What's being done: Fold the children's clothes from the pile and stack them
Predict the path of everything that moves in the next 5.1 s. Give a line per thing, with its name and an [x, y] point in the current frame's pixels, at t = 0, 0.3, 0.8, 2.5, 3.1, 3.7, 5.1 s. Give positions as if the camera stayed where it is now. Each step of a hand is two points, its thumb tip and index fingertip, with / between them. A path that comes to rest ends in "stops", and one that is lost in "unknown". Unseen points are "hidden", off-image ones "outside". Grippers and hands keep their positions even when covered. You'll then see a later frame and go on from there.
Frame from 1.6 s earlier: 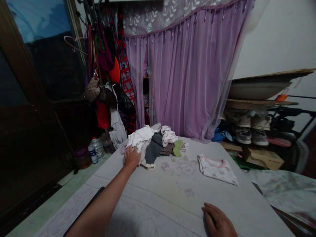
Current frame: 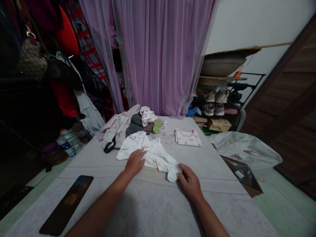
white child's T-shirt: [148, 153] [150, 153] [161, 157] [170, 118] [176, 158] [171, 172] [171, 175]
left hand: [144, 160]/[147, 153] [141, 160]/[140, 157] [157, 176]/[155, 174] [142, 103]/[141, 102] [152, 167]/[149, 168] [148, 152]/[147, 155] [153, 145]/[153, 143]
right hand: [180, 173]/[177, 166] [183, 166]/[182, 158] [162, 177]/[156, 175] unknown

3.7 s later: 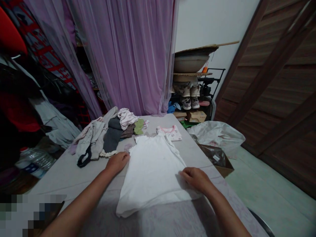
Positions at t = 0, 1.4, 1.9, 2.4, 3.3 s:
left hand: [129, 157]/[129, 160] [135, 148]/[136, 146] [148, 148]/[148, 142] [149, 149]/[150, 144] [135, 140]/[135, 138]
right hand: [181, 171]/[184, 179] [175, 146]/[175, 142] [168, 136]/[171, 137] [157, 144]/[155, 139] [164, 146]/[166, 138]

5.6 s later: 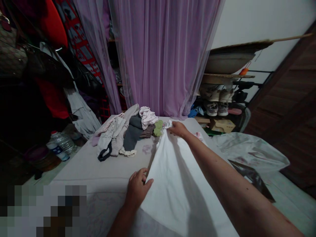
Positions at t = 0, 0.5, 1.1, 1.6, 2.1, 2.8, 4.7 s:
white child's T-shirt: [175, 181] [177, 150] [175, 167] [167, 175] [167, 175] [167, 172] [164, 172]
folded pink-trimmed patterned top: [198, 138] [198, 138] [198, 138] [198, 138] [198, 138] [198, 138] [185, 121]
left hand: [150, 179]/[149, 173] [125, 137]/[123, 135] [142, 119]/[140, 118] [156, 162]/[153, 154] [136, 167]/[134, 161] [132, 178]/[128, 172] [150, 160]/[148, 153]
right hand: [168, 129]/[168, 129] [249, 99]/[250, 106] [210, 124]/[213, 127] [164, 170]/[162, 158] [207, 174]/[205, 169] [220, 189]/[220, 185] [193, 120]/[195, 118]

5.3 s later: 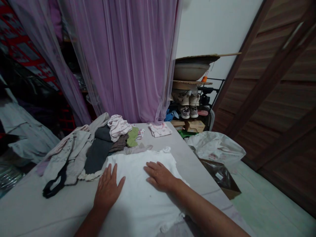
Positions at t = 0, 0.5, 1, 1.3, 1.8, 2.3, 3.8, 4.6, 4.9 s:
white child's T-shirt: [141, 188] [141, 188] [141, 188] [142, 195] [140, 193] [142, 191] [140, 196] [141, 199] [141, 191]
left hand: [121, 179]/[115, 168] [120, 169]/[118, 163] [114, 160]/[114, 155] [113, 162]/[113, 161] [109, 159]/[109, 155] [124, 196]/[124, 181] outside outside [121, 224]/[124, 209]
right hand: [151, 177]/[146, 166] [164, 161]/[164, 160] [163, 159]/[162, 153] [163, 159]/[162, 153] [163, 158]/[162, 153] [158, 185]/[157, 172] [187, 230]/[179, 212] outside outside/[131, 221]

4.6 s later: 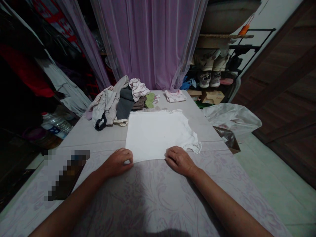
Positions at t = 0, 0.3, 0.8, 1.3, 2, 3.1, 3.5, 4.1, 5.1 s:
left hand: [132, 162]/[130, 164] [146, 144]/[146, 140] [150, 159]/[150, 146] [147, 153]/[146, 144] [179, 150]/[177, 148] [178, 147]/[176, 149] [175, 152]/[177, 152] [180, 148]/[177, 151] [182, 153]/[185, 137]
right hand: [166, 158]/[166, 158] [154, 154]/[151, 145] [154, 167]/[151, 151] [177, 150]/[174, 140] [199, 142]/[198, 143] [197, 147]/[193, 146] [203, 152]/[196, 146] [197, 152]/[193, 150] [181, 129]/[178, 122]

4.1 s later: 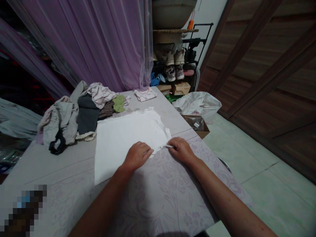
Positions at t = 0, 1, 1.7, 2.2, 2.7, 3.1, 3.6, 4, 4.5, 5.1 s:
white child's T-shirt: [129, 137] [128, 139] [128, 139] [128, 139] [128, 139] [128, 139] [127, 138] [125, 140] [124, 141] [121, 137]
left hand: [153, 150]/[152, 152] [159, 152]/[160, 135] [128, 161]/[129, 148] [116, 145]/[114, 139] [119, 132]/[115, 127] [112, 125]/[109, 121] [104, 124]/[104, 123] [106, 131]/[107, 131] [107, 132]/[107, 133] [101, 123]/[101, 124]
right hand: [171, 147]/[167, 147] [152, 129]/[149, 122] [162, 140]/[163, 131] [144, 138]/[142, 131] [149, 129]/[147, 124] [147, 121]/[146, 116] [149, 119]/[150, 114] [149, 119]/[150, 114] [150, 117]/[150, 114] [133, 113]/[134, 114]

